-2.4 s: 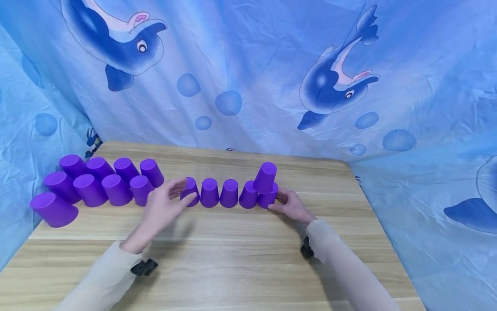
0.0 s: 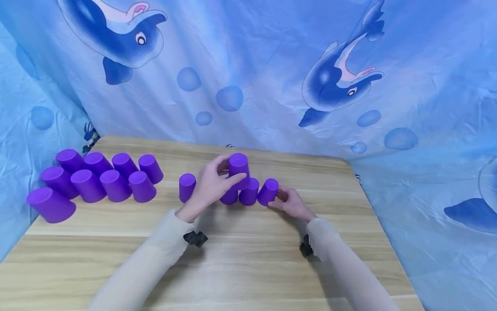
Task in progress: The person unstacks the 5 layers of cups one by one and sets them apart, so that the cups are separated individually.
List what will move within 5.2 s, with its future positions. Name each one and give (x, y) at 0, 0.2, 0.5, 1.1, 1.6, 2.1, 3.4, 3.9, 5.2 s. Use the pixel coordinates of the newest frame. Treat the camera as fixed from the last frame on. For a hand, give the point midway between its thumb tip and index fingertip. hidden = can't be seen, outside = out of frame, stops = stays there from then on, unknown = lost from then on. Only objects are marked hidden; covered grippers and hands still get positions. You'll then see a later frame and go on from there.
purple plastic cup: (239, 170) (220, 172) (193, 181) (148, 190) (115, 198) (93, 205) (80, 207) stops
left hand: (235, 166) (216, 168) (187, 176) (137, 186) (103, 195) (82, 202) (66, 201) (75, 184) (181, 184)

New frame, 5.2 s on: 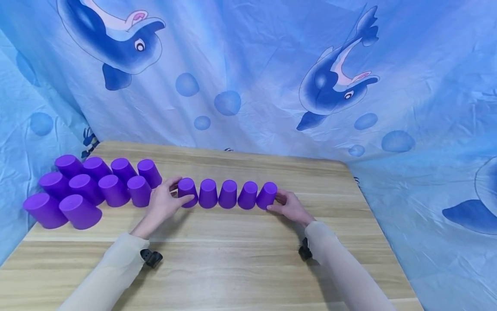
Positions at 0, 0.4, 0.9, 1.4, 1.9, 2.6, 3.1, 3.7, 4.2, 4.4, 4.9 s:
purple plastic cup: (187, 192) (188, 192) (178, 198) (163, 207) (148, 213) (122, 217) (107, 217) (104, 215) stops
left hand: (180, 188) (181, 187) (172, 192) (157, 201) (141, 208) (113, 210) (98, 211) (90, 206) (92, 186) (112, 182) (168, 187)

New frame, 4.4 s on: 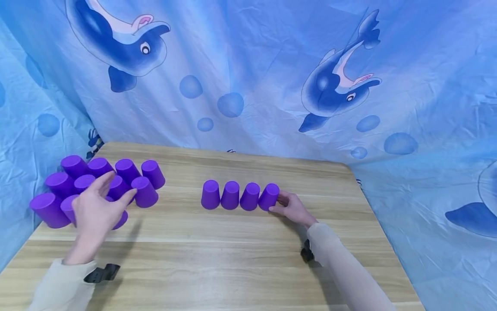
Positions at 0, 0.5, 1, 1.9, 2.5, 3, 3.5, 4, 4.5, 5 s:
purple plastic cup: (210, 194) (210, 194) (210, 194) (211, 194) (191, 202) (166, 206) (147, 213) (139, 214) (137, 213) (135, 212)
left hand: (116, 182) (172, 188) (198, 191) (206, 192) (186, 197) (158, 200) (138, 207) (129, 209) (125, 208) (123, 204)

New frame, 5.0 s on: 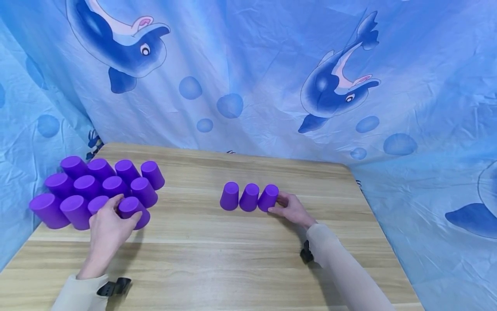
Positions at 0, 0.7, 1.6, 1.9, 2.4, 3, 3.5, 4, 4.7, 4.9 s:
purple plastic cup: (230, 196) (230, 196) (230, 196) (230, 196) (226, 193) (201, 177) (187, 175) (181, 174) stops
left hand: (123, 204) (144, 186) (220, 193) (225, 194) (221, 190) (195, 173) (179, 171) (172, 170) (171, 168) (171, 164)

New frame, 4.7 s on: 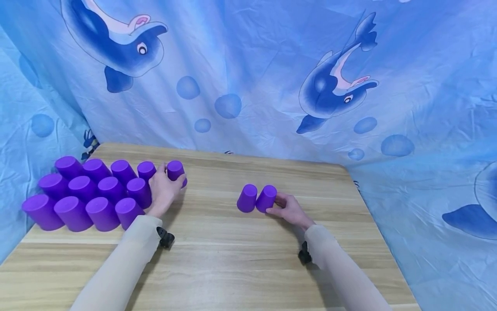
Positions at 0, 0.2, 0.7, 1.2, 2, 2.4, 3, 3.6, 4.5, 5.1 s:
purple plastic cup: (247, 198) (247, 198) (247, 198) (247, 198) (248, 197) (247, 195) (229, 190) (204, 190) (181, 192) (175, 192)
left hand: (168, 168) (169, 165) (201, 175) (234, 192) (247, 195) (244, 194) (226, 188) (200, 187) (173, 189) (166, 189)

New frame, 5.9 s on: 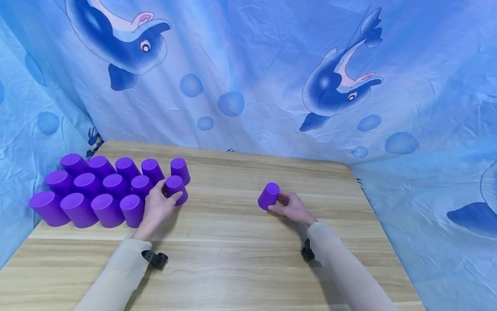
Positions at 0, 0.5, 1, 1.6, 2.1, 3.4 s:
purple plastic cup: (269, 196) (269, 196) (269, 197) (257, 197) (226, 200) (182, 213)
right hand: (265, 202) (265, 201) (264, 201) (253, 201) (223, 203) (177, 217)

